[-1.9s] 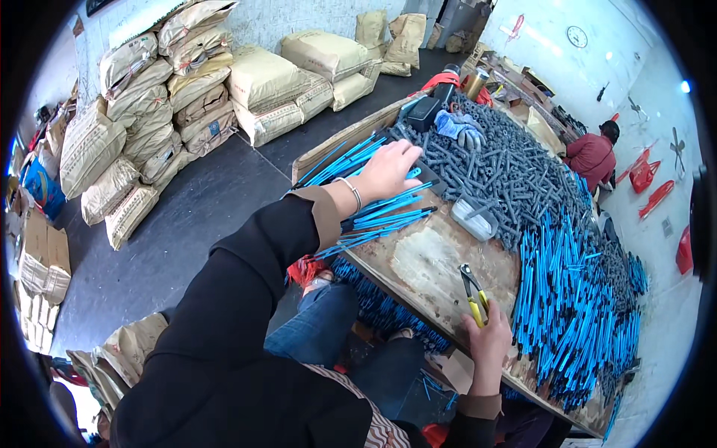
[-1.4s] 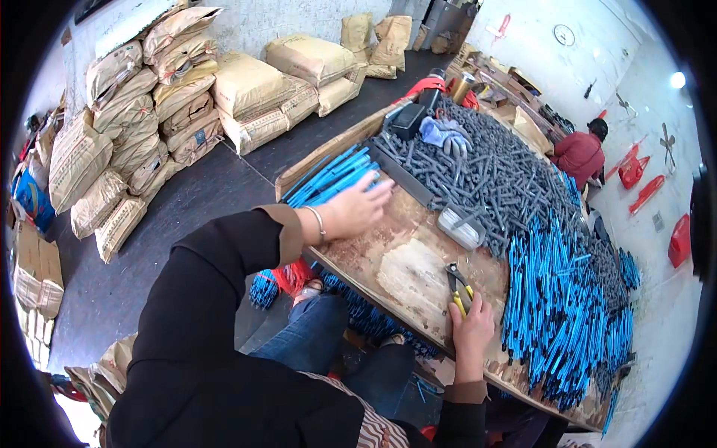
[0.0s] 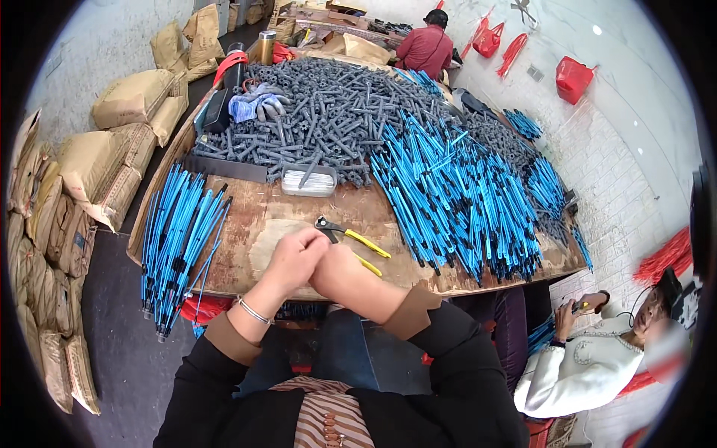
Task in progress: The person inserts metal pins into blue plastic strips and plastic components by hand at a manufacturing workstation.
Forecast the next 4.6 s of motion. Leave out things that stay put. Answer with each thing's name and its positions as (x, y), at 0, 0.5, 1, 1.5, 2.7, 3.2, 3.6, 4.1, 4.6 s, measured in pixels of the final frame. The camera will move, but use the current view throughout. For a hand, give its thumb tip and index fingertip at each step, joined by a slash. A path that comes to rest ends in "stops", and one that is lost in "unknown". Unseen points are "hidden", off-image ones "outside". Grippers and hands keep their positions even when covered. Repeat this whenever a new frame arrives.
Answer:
bunch of blue ribs with black tips: hidden (423, 176) (379, 149) (295, 265) (341, 260) (310, 277) (305, 269) stops
left hand: (326, 248)/(327, 242) (314, 270)/(309, 251) (307, 270)/(301, 251) (302, 245)/(303, 241) (326, 239)/(331, 226) (300, 277)/(311, 272) (290, 261)/(299, 259) (294, 241)/(298, 233) (293, 246)/(301, 240)
right hand: (310, 272)/(306, 262) (442, 159)/(435, 164) (380, 194)/(382, 172) (333, 287)/(337, 265) (345, 271)/(348, 274) (412, 146)/(420, 150) (418, 128)/(418, 135) (343, 285)/(342, 280) (397, 185)/(400, 184)

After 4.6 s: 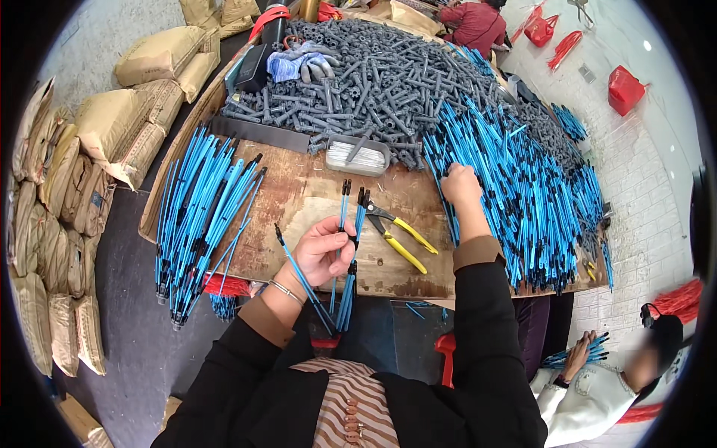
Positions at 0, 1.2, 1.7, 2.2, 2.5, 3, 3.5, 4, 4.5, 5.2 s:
right hand: (452, 173)/(454, 172) (384, 271)/(388, 260) (435, 178)/(447, 177) (403, 241)/(397, 253) (378, 258)/(386, 257) (354, 258)/(366, 254) (450, 194)/(457, 198) (400, 262)/(401, 268) (441, 200)/(443, 199) (516, 242)/(514, 220)

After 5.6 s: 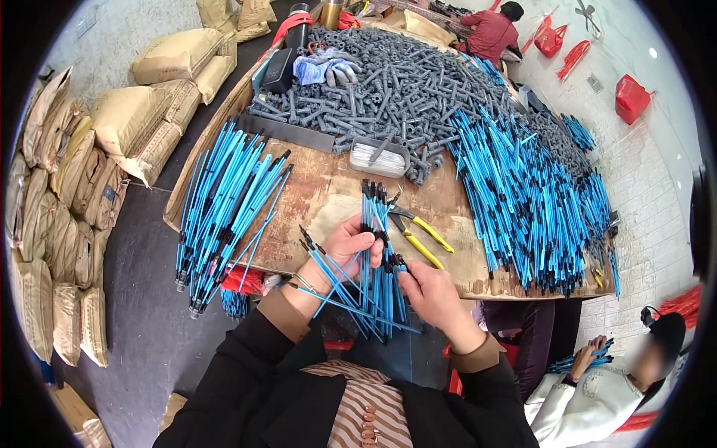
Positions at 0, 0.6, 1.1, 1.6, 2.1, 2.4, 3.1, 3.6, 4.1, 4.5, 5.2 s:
bunch of blue ribs with black tips: (375, 255) (373, 264) (365, 262) (364, 265) (372, 263) (382, 274) (368, 284) (359, 303) (352, 283) (352, 290) (348, 290)
left hand: (368, 234)/(377, 228) (369, 260)/(374, 243) (349, 254)/(357, 244) (347, 258)/(354, 251) (363, 235)/(368, 231) (382, 256)/(389, 250) (380, 279)/(384, 270) (372, 301)/(378, 290) (364, 279)/(368, 269) (363, 284)/(368, 275) (360, 282)/(364, 277)
right hand: (404, 274)/(405, 264) (397, 139)/(384, 123) (516, 140)/(514, 135) (496, 137)/(495, 127) (488, 163)/(480, 149) (413, 278)/(408, 269) (430, 275)/(429, 263) (371, 265)/(362, 243) (419, 235)/(429, 214) (341, 385)/(307, 358) (385, 153)/(384, 149)

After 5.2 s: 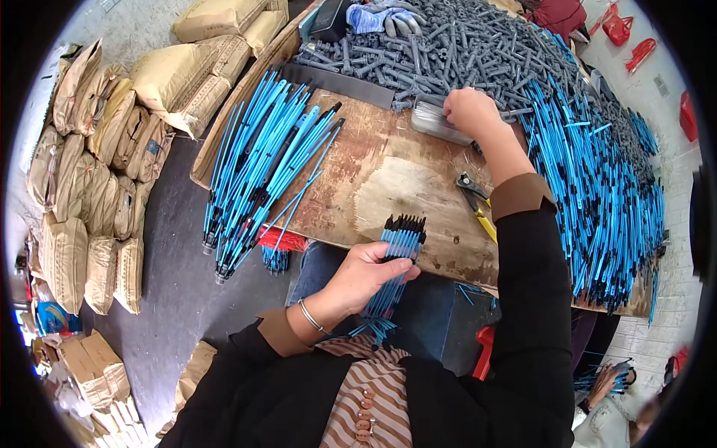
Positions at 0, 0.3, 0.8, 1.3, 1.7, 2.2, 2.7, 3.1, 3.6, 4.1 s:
bunch of blue ribs with black tips: (393, 269) (391, 273) (391, 267) (395, 262) (396, 258) stops
thin metal pin: hidden hidden (437, 277) (431, 295) (433, 283) (434, 283) (437, 277) (443, 278) (439, 278) (437, 269)
right hand: (451, 116)/(450, 111) (447, 117)/(447, 115) (444, 278)/(438, 279) (439, 308)/(443, 305) (457, 277)/(450, 263) (459, 280)/(449, 256) (461, 259)/(453, 241) (473, 254)/(453, 240) (473, 252)/(449, 233) (464, 239)/(447, 223)

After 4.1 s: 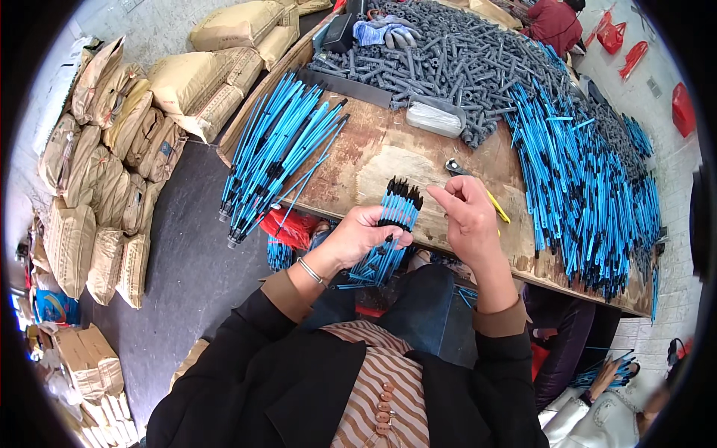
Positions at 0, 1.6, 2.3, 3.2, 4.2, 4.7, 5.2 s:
bunch of blue ribs with black tips: (393, 226) (390, 226) (392, 228) (391, 228) (385, 242) (386, 246) (393, 252)
thin metal pin: (428, 232) (419, 231) (421, 236) (419, 241) (405, 248) (410, 256) (420, 259)
thin metal pin: hidden hidden hidden hidden hidden (447, 111) (449, 239)
left hand: (400, 232)/(409, 221) (398, 219)/(407, 219) (395, 214)/(406, 220) (400, 236)/(406, 228) (392, 252)/(400, 247) (396, 258)/(404, 250) (403, 259)/(412, 251)
right hand: (451, 207)/(434, 189) (443, 210)/(430, 188) (435, 204)/(427, 188) (438, 201)/(423, 189) (441, 112)/(440, 108) (454, 101)/(453, 102) (470, 257)/(460, 241)

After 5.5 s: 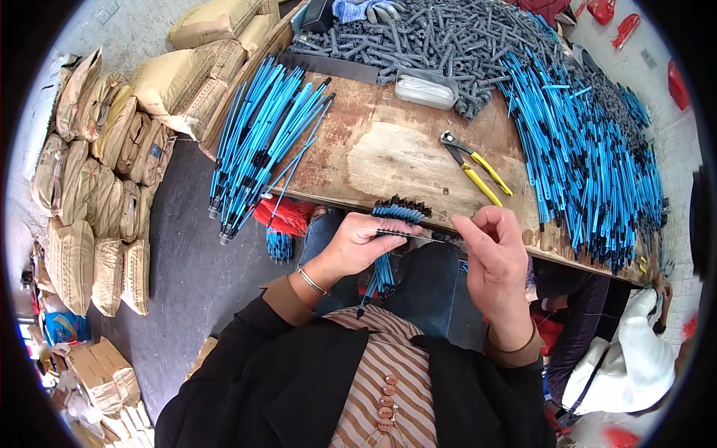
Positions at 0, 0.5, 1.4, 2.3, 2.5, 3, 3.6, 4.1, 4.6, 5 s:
bunch of blue ribs with black tips: (392, 233) (395, 233) (393, 234) (391, 234) (391, 234) (391, 234) (388, 230) (386, 230) (384, 236) (376, 232)
thin metal pin: (422, 237) (429, 236) (425, 237) (422, 237) (419, 235) (408, 233) (393, 225) (388, 225) (392, 234) (390, 231)
thin metal pin: (445, 217) (441, 212) (434, 210) (425, 208) (420, 205) (411, 204) (415, 204) (411, 204) hidden hidden
right hand: (472, 236)/(458, 218) (473, 237)/(457, 212) (460, 222)/(447, 208) (447, 211)/(440, 203) (448, 213)/(436, 202) (441, 226)/(426, 204) (438, 218)/(431, 201) (426, 219)/(426, 200) (421, 223)/(409, 192) (419, 221)/(403, 195)

